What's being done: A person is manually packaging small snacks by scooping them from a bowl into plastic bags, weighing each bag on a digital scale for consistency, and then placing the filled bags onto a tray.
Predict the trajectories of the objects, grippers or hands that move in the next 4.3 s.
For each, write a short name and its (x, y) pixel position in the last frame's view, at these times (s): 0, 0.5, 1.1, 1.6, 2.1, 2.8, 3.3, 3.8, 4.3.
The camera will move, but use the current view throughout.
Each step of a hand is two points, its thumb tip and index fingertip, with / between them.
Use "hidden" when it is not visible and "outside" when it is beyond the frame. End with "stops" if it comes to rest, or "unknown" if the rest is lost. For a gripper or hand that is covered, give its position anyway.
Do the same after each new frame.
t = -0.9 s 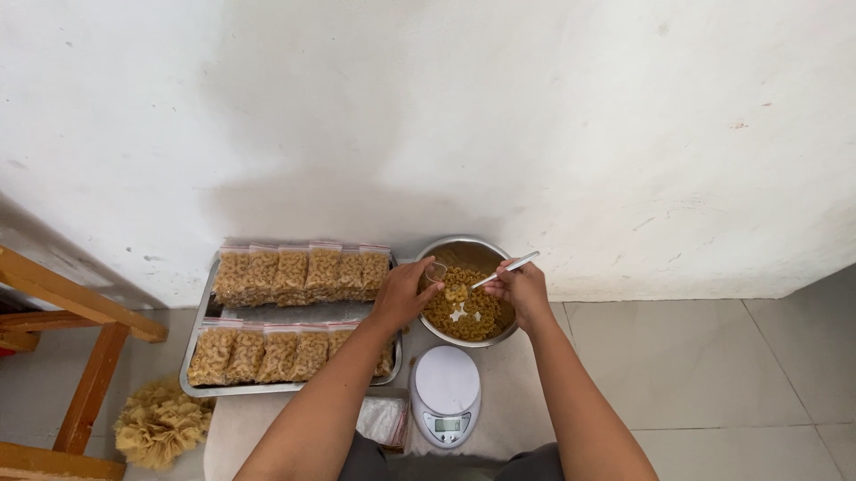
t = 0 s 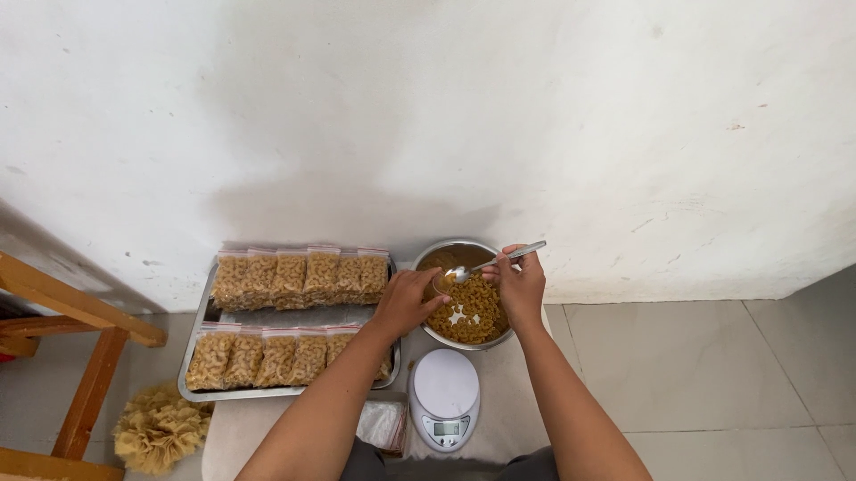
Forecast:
metal spoon: (496, 262) (502, 269) (475, 295) (483, 286) (498, 267) (497, 263) (466, 269) (483, 262) (473, 296)
left hand: (446, 296)/(440, 268) (441, 283)/(432, 263) (435, 277)/(426, 255) (437, 280)/(427, 257) (446, 293)/(439, 268) (446, 296)/(440, 269) (446, 293)/(441, 270) (447, 292)/(441, 268) (440, 286)/(431, 262)
right hand: (503, 255)/(503, 253) (509, 260)/(508, 257) (471, 291)/(470, 290) (487, 277)/(488, 275) (507, 260)/(509, 257) (504, 256)/(504, 254) (469, 261)/(469, 260) (484, 255)/(481, 257) (469, 294)/(468, 293)

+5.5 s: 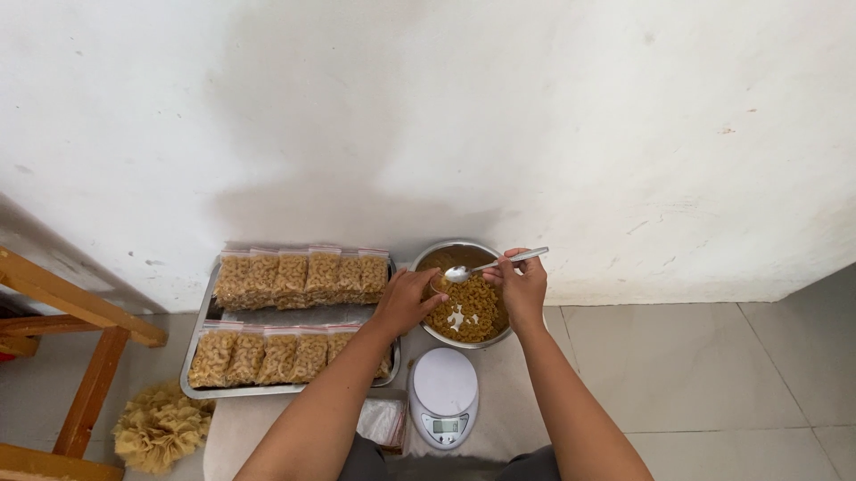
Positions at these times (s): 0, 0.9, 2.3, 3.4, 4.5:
metal spoon: (495, 263) (514, 282) (530, 363) (508, 361) (490, 277)
small clear plastic snack bag: (436, 283) (436, 300) (446, 386) (459, 376) (431, 294)
left hand: (446, 293)/(439, 268) (445, 305)/(439, 279) (434, 384)/(428, 354) (466, 403)/(457, 374) (449, 306)/(440, 284)
right hand: (504, 257)/(505, 255) (527, 277)/(531, 272) (537, 355)/(536, 350) (517, 354)/(515, 347) (496, 270)/(500, 270)

